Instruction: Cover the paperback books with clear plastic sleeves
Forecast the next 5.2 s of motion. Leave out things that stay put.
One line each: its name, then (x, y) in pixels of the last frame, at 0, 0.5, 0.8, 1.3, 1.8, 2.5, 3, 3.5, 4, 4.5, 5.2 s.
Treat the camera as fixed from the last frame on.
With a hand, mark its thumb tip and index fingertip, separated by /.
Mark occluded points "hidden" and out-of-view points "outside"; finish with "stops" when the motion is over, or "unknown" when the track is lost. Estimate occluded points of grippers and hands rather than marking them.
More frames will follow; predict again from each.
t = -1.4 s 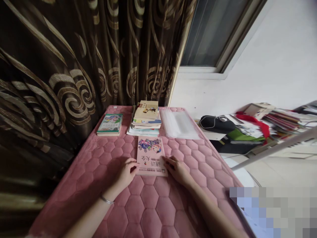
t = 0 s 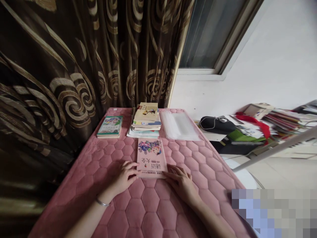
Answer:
pink paperback with cartoon cover: (152, 157) (151, 155) (151, 156) (151, 156) (152, 157) (154, 157) (152, 151) stops
left hand: (137, 175)/(141, 175) (147, 178)/(150, 178) (144, 177)/(147, 177) (137, 176)/(141, 176) (146, 175)/(150, 175) (136, 154)/(140, 154) (133, 145)/(136, 146) (132, 158)/(134, 156) (150, 163)/(150, 162) (137, 161)/(138, 163) (147, 164)/(149, 165)
right hand: (167, 177)/(162, 173) (154, 178)/(150, 173) (159, 177)/(156, 174) (167, 178)/(159, 173) (156, 140)/(155, 139) (174, 158)/(176, 162) (170, 155)/(171, 159) (170, 155)/(172, 159) (154, 164)/(156, 162) (167, 163)/(168, 165) (154, 164)/(154, 163)

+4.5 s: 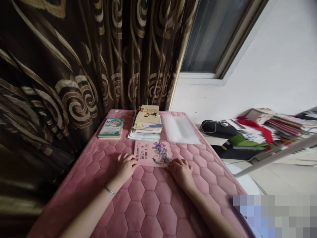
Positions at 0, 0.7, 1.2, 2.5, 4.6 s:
pink paperback with cartoon cover: (153, 153) (152, 153) (152, 153) (150, 168) (154, 149)
left hand: (138, 163)/(139, 165) (148, 166)/(150, 167) (136, 164)/(144, 166) (135, 159)/(140, 162) (142, 145)/(139, 143)
right hand: (168, 166)/(168, 168) (154, 166)/(155, 166) (166, 166)/(166, 167) (164, 169)/(167, 174) (165, 147)/(165, 155)

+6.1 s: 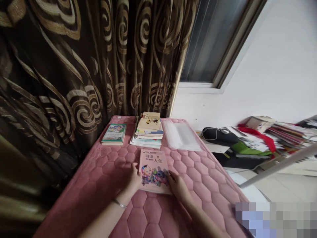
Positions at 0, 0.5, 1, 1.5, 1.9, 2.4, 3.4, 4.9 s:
pink paperback with cartoon cover: (155, 170) (126, 147) (115, 132) stops
right hand: (166, 171)/(162, 174) (137, 148)/(136, 147) (121, 131)/(120, 132) (123, 132)/(122, 133) (120, 140)/(122, 135) (120, 142)/(120, 137) (121, 142)/(122, 137) (159, 174)/(153, 170)

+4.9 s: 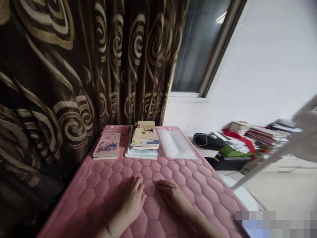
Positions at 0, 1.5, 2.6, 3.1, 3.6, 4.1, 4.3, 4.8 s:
clear plastic book sleeve: hidden hidden (165, 192) (160, 196) (158, 199) (152, 204) (155, 204) (156, 208)
left hand: (140, 194)/(144, 186) (144, 188)/(148, 183) (139, 185)/(142, 185) (154, 184)/(153, 192) (141, 182)/(141, 186) unknown

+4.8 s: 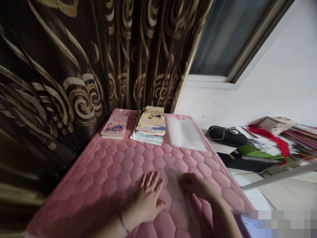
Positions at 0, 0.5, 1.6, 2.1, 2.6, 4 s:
right hand: (183, 187)/(182, 186) (181, 178)/(181, 178) (157, 116)/(159, 116) unknown

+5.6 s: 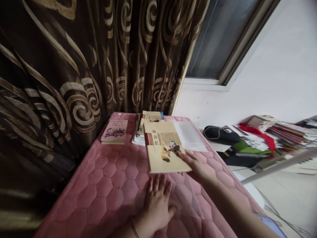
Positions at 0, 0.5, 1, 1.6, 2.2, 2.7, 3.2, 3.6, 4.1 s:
clear plastic book sleeve: (154, 185) (154, 185) (154, 185) (154, 185) (155, 184) (152, 179) stops
tan paperback with red title stripe: (165, 146) (180, 181) (176, 180) (174, 175) (178, 178) (173, 173) (174, 174) stops
left hand: (174, 207)/(171, 181) (162, 197)/(168, 177) (163, 189)/(160, 171) (160, 182)/(157, 166) (128, 167)/(125, 162) (125, 163)/(123, 158) (157, 200)/(158, 171) (159, 203)/(160, 177) (158, 204)/(158, 178)
right hand: (177, 152)/(173, 151) (191, 187)/(187, 188) (182, 173)/(189, 185) (182, 166)/(187, 178) (187, 172)/(187, 181) (182, 166)/(182, 175) (183, 170)/(185, 180) (184, 171)/(183, 177) (183, 172)/(182, 178)

